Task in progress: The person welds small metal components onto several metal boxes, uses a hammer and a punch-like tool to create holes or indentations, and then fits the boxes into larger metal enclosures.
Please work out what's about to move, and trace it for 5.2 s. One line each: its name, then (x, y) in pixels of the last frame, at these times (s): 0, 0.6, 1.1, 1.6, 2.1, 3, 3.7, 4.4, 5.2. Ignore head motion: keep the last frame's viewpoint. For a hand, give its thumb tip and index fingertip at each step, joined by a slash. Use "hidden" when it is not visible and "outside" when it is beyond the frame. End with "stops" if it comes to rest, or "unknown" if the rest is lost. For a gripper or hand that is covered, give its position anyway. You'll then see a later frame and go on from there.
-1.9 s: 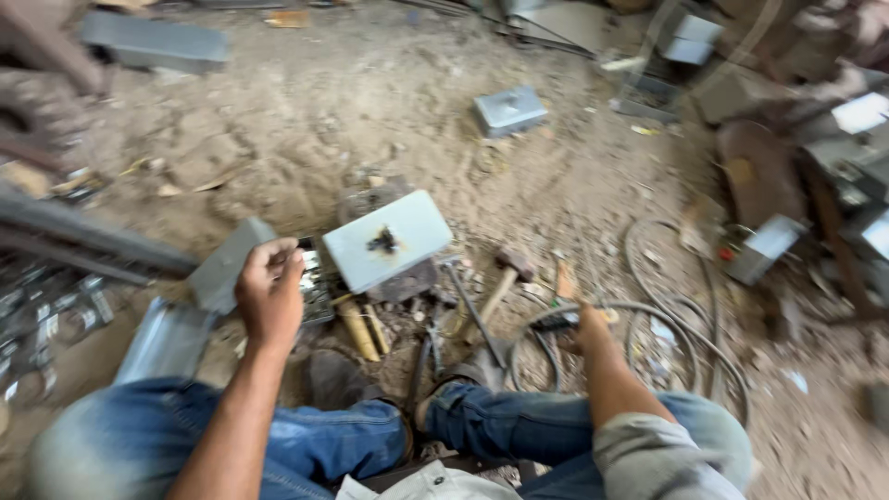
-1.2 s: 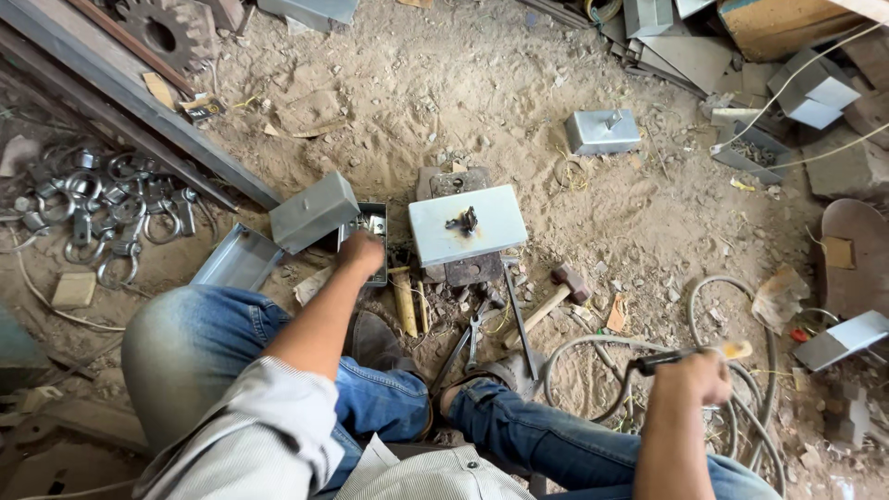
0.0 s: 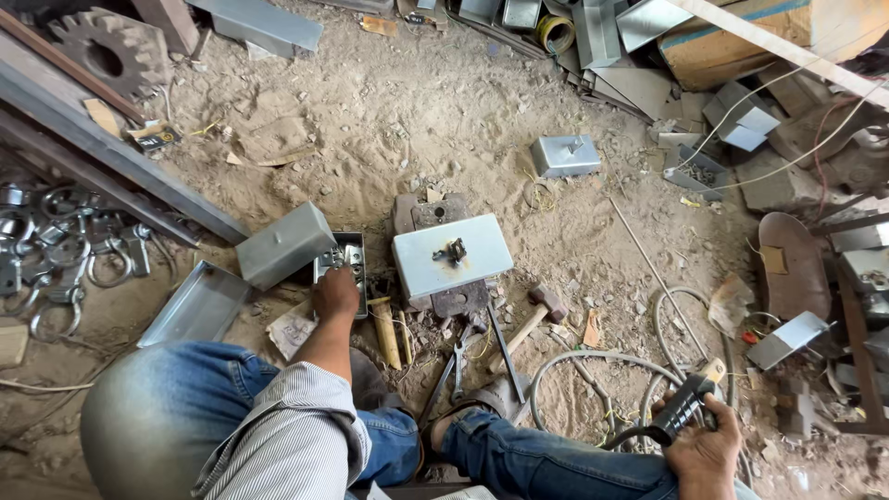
black and yellow electrode holder with welding rod: (688, 401) (689, 400) (692, 406) (692, 414) (692, 415) (689, 407) (709, 439) (629, 456) (639, 459)
small metal tab with hole: hidden (351, 238) (396, 253) (424, 281) (431, 310) (421, 289) (424, 287) (430, 292) (431, 290)
left hand: (344, 279)/(348, 278) (356, 236)/(347, 237) (391, 266)/(393, 263) (416, 283)/(421, 285) (454, 312)/(451, 310) (430, 302)/(429, 304) (428, 301)/(430, 307) stops
right hand: (709, 396)/(692, 381) (715, 399)/(691, 378) (738, 402)/(687, 381) (729, 402)/(686, 385) (727, 400)/(688, 385) (725, 398)/(679, 378) (661, 464)/(695, 409) (586, 493)/(623, 421) (593, 492)/(637, 407)

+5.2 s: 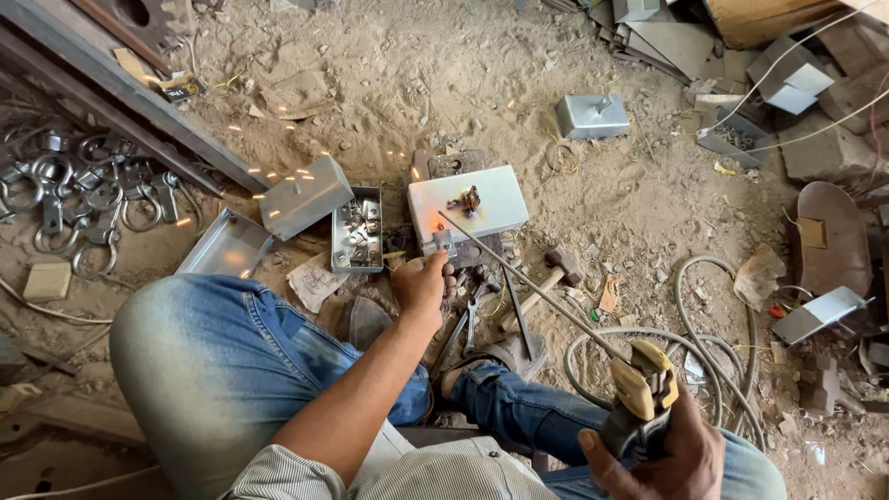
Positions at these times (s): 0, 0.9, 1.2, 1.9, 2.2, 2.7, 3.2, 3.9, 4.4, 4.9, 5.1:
black and yellow electrode holder with welding rod: (639, 404) (625, 400) (630, 405) (626, 410) (626, 407) (627, 412) (622, 413) (638, 430) (617, 425) stops
left hand: (443, 254)/(446, 263) (444, 254)/(446, 263) (444, 253)/(446, 263) (445, 255)/(447, 260) (444, 251)/(445, 264) (443, 252)/(445, 264) (444, 253)/(444, 261) (451, 261)/(455, 271) (557, 432)/(564, 429) (563, 458)/(570, 459) (562, 459)/(570, 460)
right hand: (589, 432)/(641, 356) (583, 434)/(626, 358) (585, 436)/(632, 360) (582, 442)/(623, 374) (583, 445)/(622, 366) (581, 444)/(628, 368) (578, 449)/(612, 387) (586, 451)/(641, 390) (571, 449)/(625, 391) (568, 449)/(621, 392) (571, 449)/(627, 385)

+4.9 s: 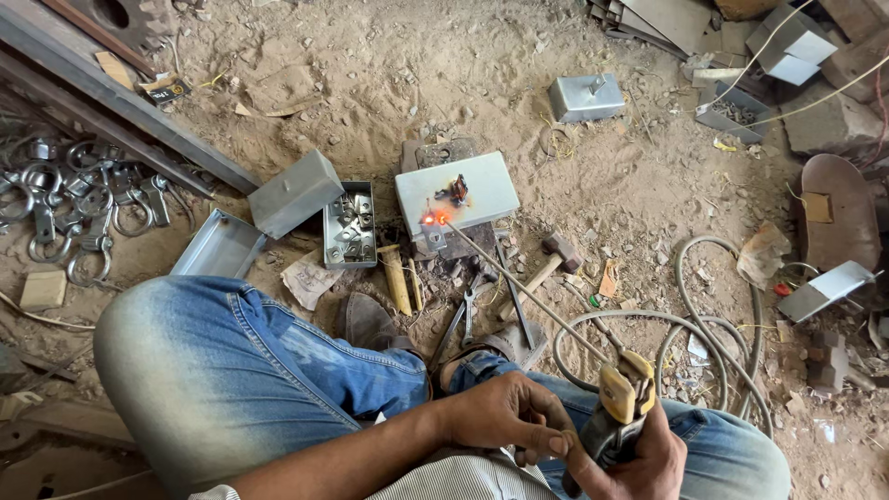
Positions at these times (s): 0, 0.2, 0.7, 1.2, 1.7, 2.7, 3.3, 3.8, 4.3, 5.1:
black and yellow electrode holder with welding rod: (620, 410) (619, 410) (619, 410) (622, 410) (632, 419) (634, 424) (616, 416) (619, 413) (626, 420) (608, 427)

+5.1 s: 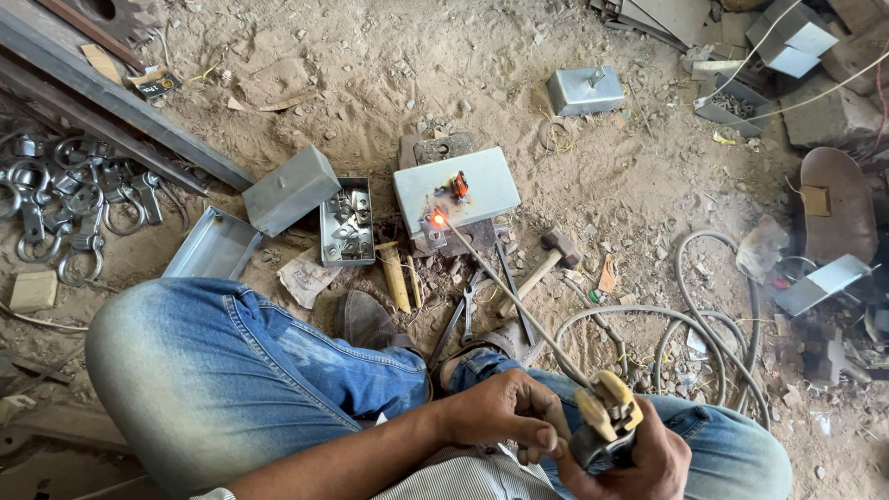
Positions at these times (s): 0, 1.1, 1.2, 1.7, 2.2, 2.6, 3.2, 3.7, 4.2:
black and yellow electrode holder with welding rod: (606, 422) (579, 419) (579, 420) (579, 420) (595, 424) (582, 423) stops
right hand: (562, 432)/(606, 375) (547, 438)/(572, 375) (545, 440)/(571, 376) (542, 430)/(574, 378) (553, 435)/(595, 382) (553, 444)/(579, 380) (547, 433)/(579, 375) (549, 444)/(582, 378) (549, 440)/(577, 376)

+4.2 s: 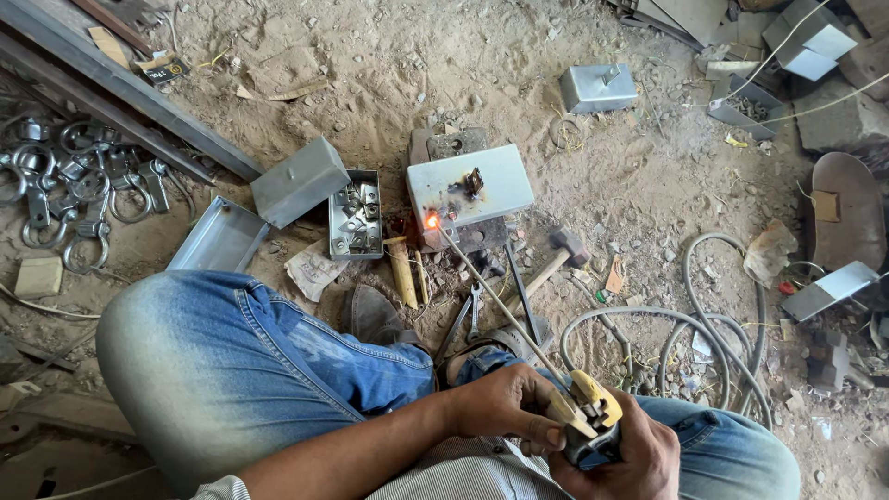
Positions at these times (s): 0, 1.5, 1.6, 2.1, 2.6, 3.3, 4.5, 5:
black and yellow electrode holder with welding rod: (589, 421) (593, 421) (592, 420) (590, 416) (664, 406) (669, 339) (641, 321) (611, 314)
small metal tab with hole: hidden hidden hidden hidden hidden (447, 226) (475, 152) (474, 152)
left hand: (556, 440)/(569, 436) (559, 438)/(557, 443) (558, 436)/(559, 439) (560, 432)/(565, 433) (548, 386)/(559, 379) (474, 242)/(486, 197) (469, 148)/(471, 134) (467, 146)/(474, 138)
right hand: (554, 443)/(585, 380) (555, 442)/(593, 379) (554, 443)/(592, 378) (555, 442)/(588, 374) (602, 421)/(647, 380) (643, 329)/(666, 320) (595, 328)/(632, 315) (561, 327)/(602, 310)

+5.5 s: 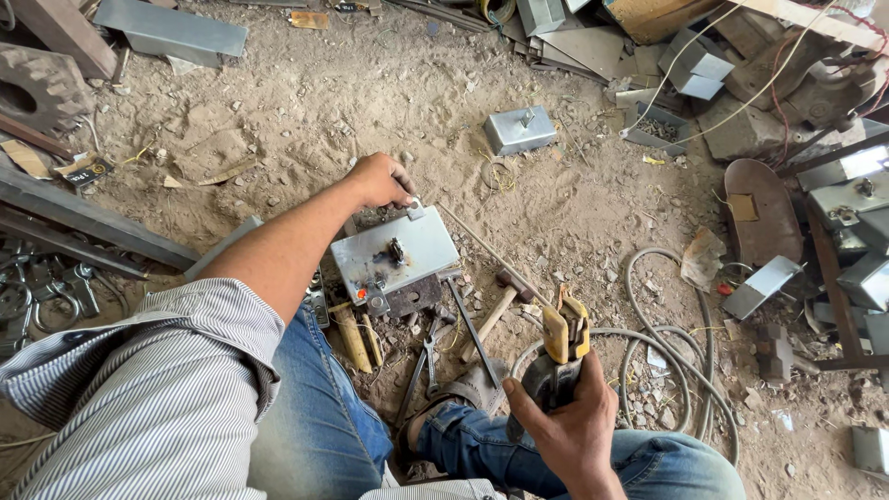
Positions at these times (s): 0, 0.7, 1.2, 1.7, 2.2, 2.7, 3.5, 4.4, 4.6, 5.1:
black and yellow electrode holder with welding rod: (557, 358) (554, 359) (548, 360) (562, 363) (548, 359) (547, 359) (581, 357) (576, 368) (557, 369) (544, 369)
right hand: (512, 382)/(550, 360) (510, 385)/(546, 356) (508, 385)/(546, 359) (514, 383)/(552, 357) (507, 383)/(542, 352) (506, 385)/(541, 356) (541, 369)/(567, 352) (531, 386)/(567, 362) (517, 388)/(552, 363) (505, 392)/(541, 365)

